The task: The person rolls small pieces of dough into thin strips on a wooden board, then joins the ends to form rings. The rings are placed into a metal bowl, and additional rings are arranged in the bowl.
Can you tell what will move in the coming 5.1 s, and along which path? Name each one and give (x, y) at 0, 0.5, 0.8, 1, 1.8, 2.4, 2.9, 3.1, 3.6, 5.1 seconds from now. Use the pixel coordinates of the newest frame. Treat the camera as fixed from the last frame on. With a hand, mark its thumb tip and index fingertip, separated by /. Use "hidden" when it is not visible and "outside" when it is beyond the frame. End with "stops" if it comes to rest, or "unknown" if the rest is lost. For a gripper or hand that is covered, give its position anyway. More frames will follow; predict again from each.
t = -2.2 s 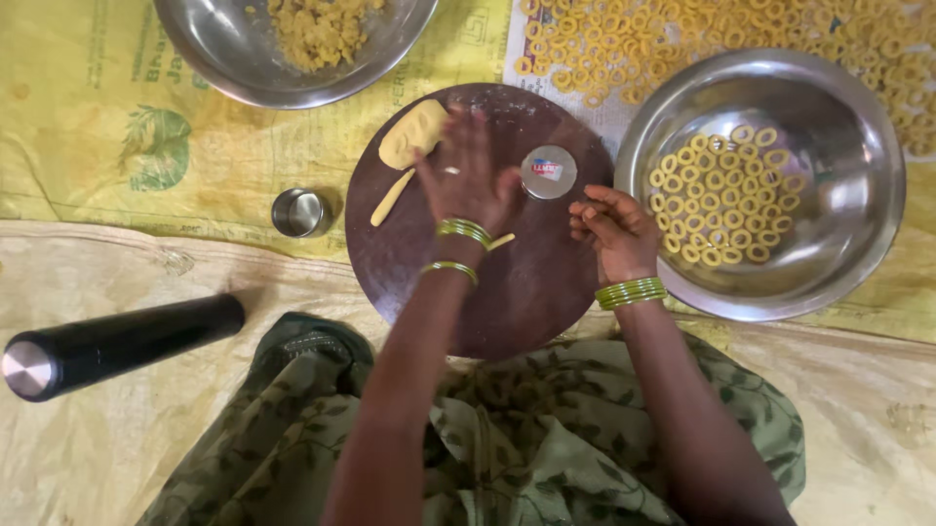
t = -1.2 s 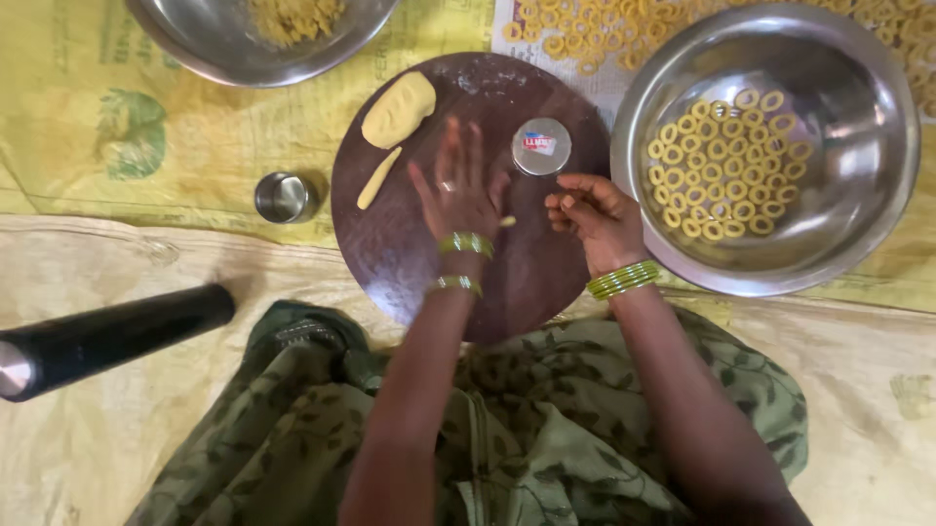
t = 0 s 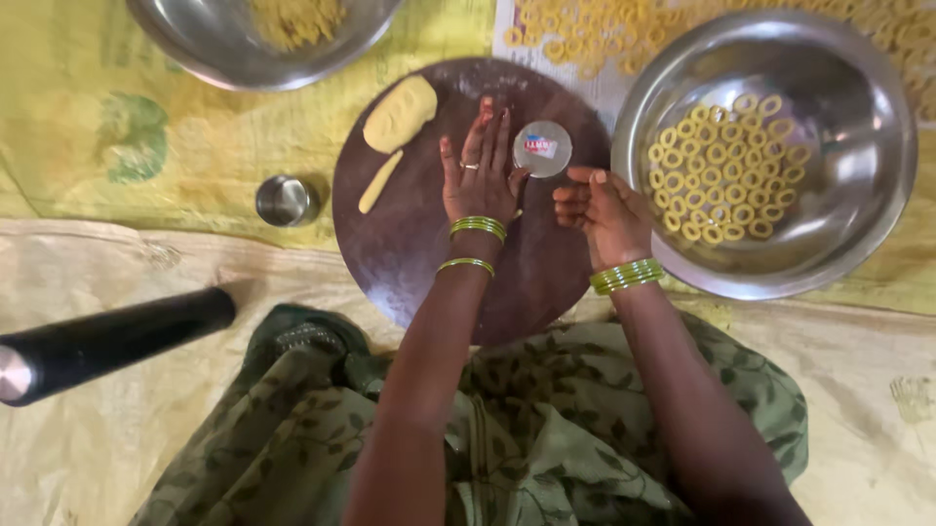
thin yellow dough strip: (516, 215) (479, 222) (463, 229) (457, 220) (461, 242) (449, 246) (449, 225) (448, 247) (440, 210) (456, 237)
left hand: (531, 161)/(506, 106) (482, 235)/(468, 201) (447, 237)/(447, 227) (437, 236)/(435, 208) (468, 283)/(448, 226) (464, 306)/(442, 244) (463, 259)/(431, 199) (461, 304)/(437, 246) (427, 193)/(390, 141) (483, 302)/(469, 240)

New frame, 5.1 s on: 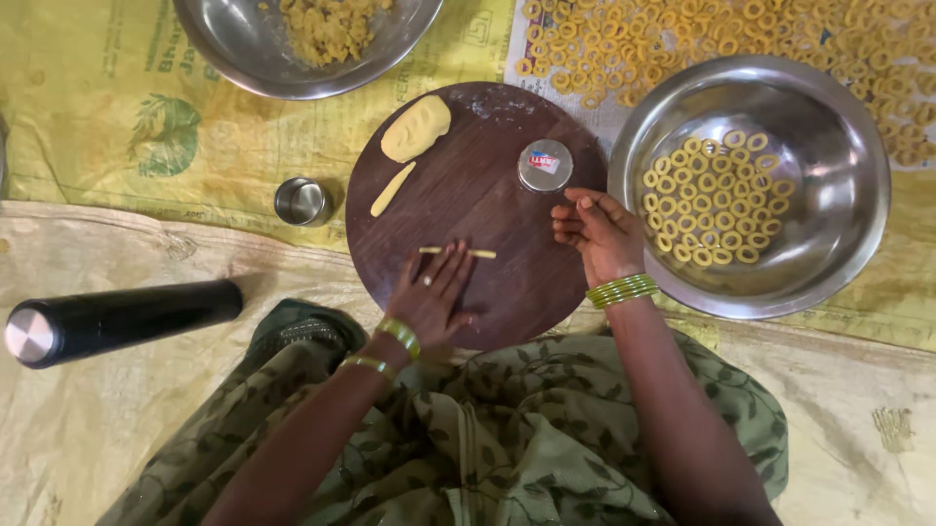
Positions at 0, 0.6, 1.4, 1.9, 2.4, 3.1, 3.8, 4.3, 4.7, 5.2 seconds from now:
thin yellow dough strip: (458, 251) (459, 266) (456, 255) (464, 248) (464, 228) (449, 228) (453, 230) (451, 246) (455, 254) (457, 235)
left hand: (480, 315)/(470, 255) (484, 339)/(472, 277) (485, 320)/(470, 260) (497, 303)/(484, 242) (503, 262)/(484, 201) (501, 261)/(480, 198) (510, 263)/(488, 203) (514, 292)/(498, 232) (516, 319)/(501, 255) (521, 270)/(498, 211)

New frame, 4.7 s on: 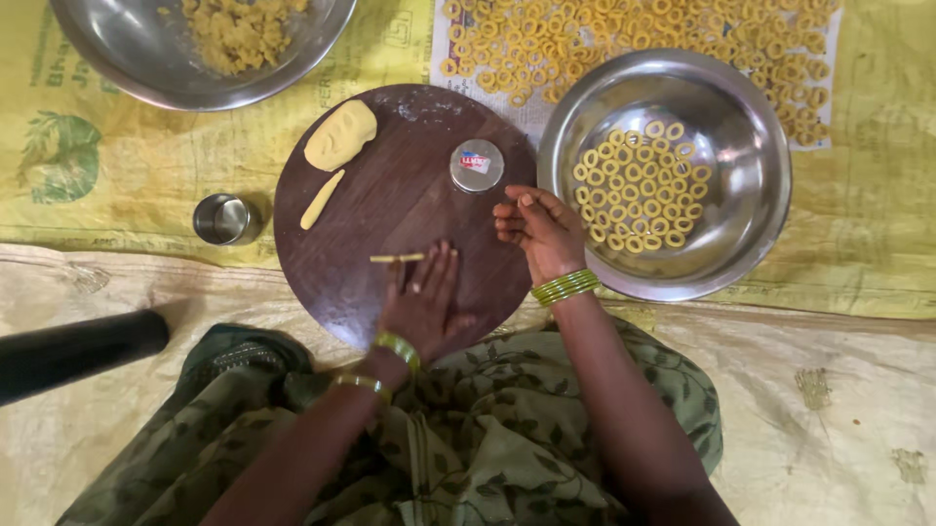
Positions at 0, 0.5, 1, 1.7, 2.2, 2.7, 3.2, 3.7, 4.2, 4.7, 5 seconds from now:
thin yellow dough strip: (408, 257) (409, 237) (417, 247) (411, 247) (430, 264) (434, 279) (457, 264) (439, 249) (440, 254) (429, 235) (444, 274)
left hand: (474, 317)/(455, 254) (475, 267)/(449, 211) (484, 293)/(465, 234) (487, 278)/(458, 224) (490, 332)/(478, 268) (466, 359)/(457, 294) (465, 310)/(452, 248) (455, 270)/(434, 209) (441, 313)/(430, 253) (438, 260)/(414, 205) (453, 349)/(442, 287)

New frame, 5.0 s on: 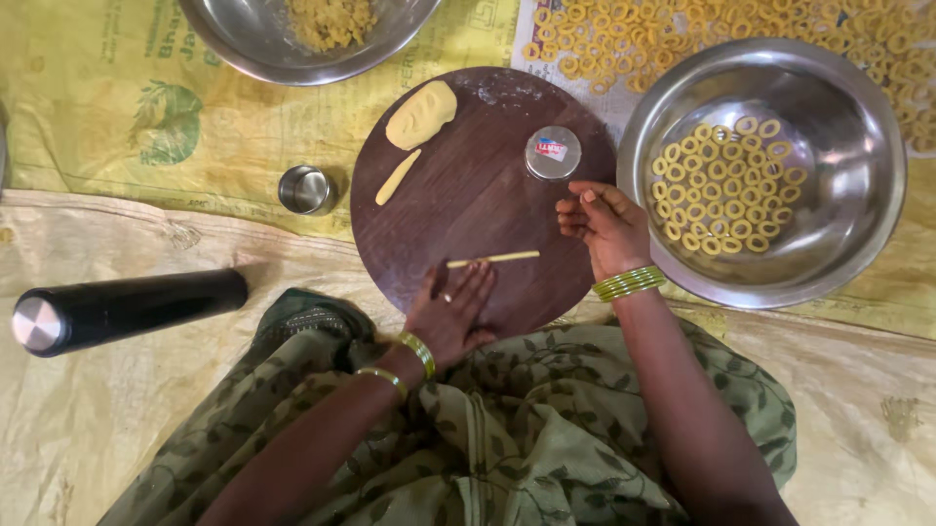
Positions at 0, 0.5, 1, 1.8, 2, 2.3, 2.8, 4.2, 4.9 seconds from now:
thin yellow dough strip: (493, 259) (471, 212) (481, 226) (480, 261) (480, 250) (471, 227) (476, 229) (483, 255) (482, 243)
left hand: (497, 334)/(490, 271) (477, 233)/(451, 180) (489, 264)/(468, 208) (469, 367)/(458, 304) (478, 313)/(460, 253) (466, 269)/(443, 214) (471, 282)/(451, 222) (478, 385)/(483, 317) (485, 308)/(470, 244)

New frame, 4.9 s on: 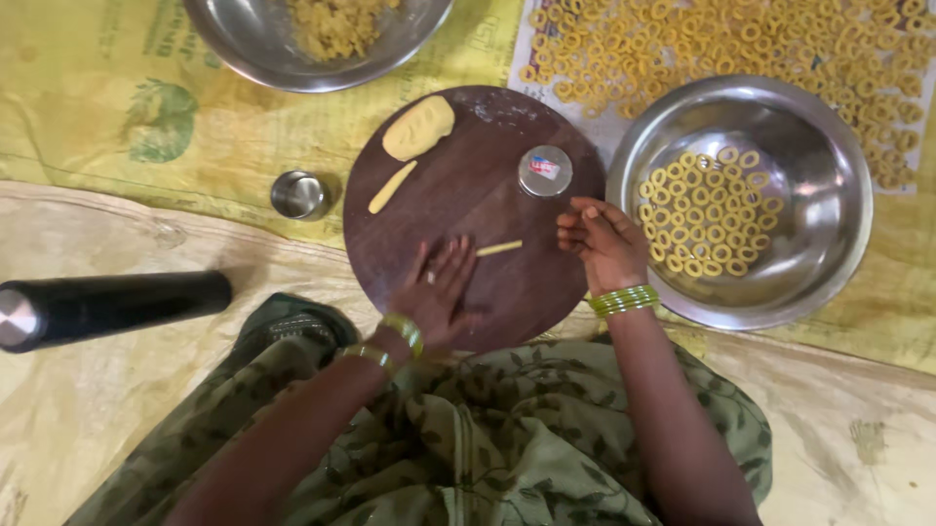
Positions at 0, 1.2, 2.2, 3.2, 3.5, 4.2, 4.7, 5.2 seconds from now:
thin yellow dough strip: (484, 251) (487, 269) (481, 216) (486, 252) (482, 266) (475, 273) (464, 288) (464, 288)
left hand: (484, 316)/(473, 251) (496, 335)/(488, 272) (500, 238)/(484, 176) (502, 321)/(492, 259) (523, 345)/(522, 279) (534, 322)/(508, 263) (410, 280)/(349, 263) (421, 291)/(363, 268)
right hand: (591, 209)/(578, 204) (588, 212)/(576, 207) (591, 211)/(580, 206) (597, 208)/(584, 203) (593, 210)/(582, 203) (590, 219)/(580, 212) (591, 243)/(585, 237) (536, 290)/(536, 279)

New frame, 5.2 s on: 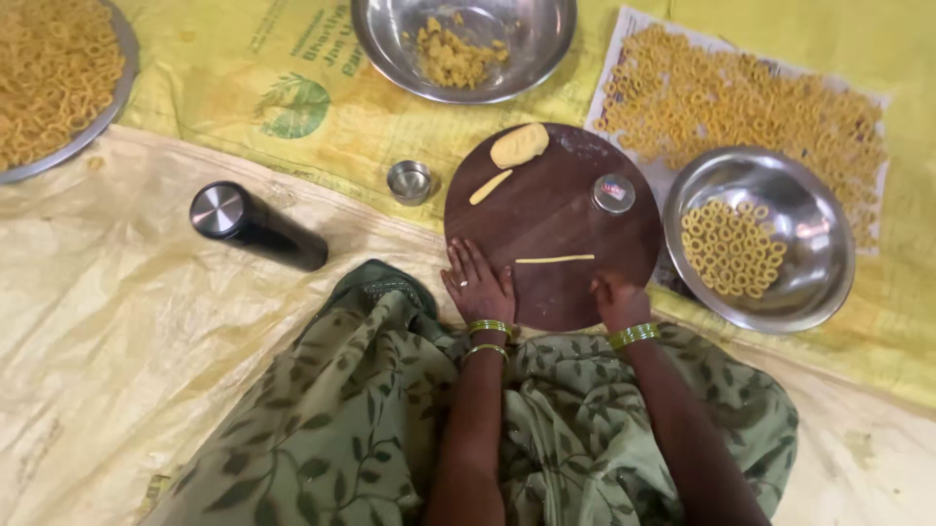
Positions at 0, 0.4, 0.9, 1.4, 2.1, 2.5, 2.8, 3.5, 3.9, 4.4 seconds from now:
thin yellow dough strip: (556, 259) (556, 259) (556, 259) (556, 259) (534, 256) (561, 253) (557, 249) (542, 231) (547, 233) (558, 243)
left hand: (510, 263)/(469, 235) (513, 273)/(481, 243) (521, 296)/(499, 260) (520, 289)/(494, 249) (505, 262)/(494, 240) (505, 259)/(508, 259) (543, 249)/(559, 249) (548, 231)/(537, 231) (547, 235)/(539, 218) (550, 237)/(543, 203)
right hand: (596, 280)/(596, 273) (574, 325)/(575, 311) (564, 333)/(573, 330) (548, 273)/(545, 262) (550, 255)/(550, 244) (538, 258)/(536, 248) (583, 242)/(586, 229) (572, 250)/(572, 237) (574, 248)/(567, 240) (570, 256)/(565, 246)

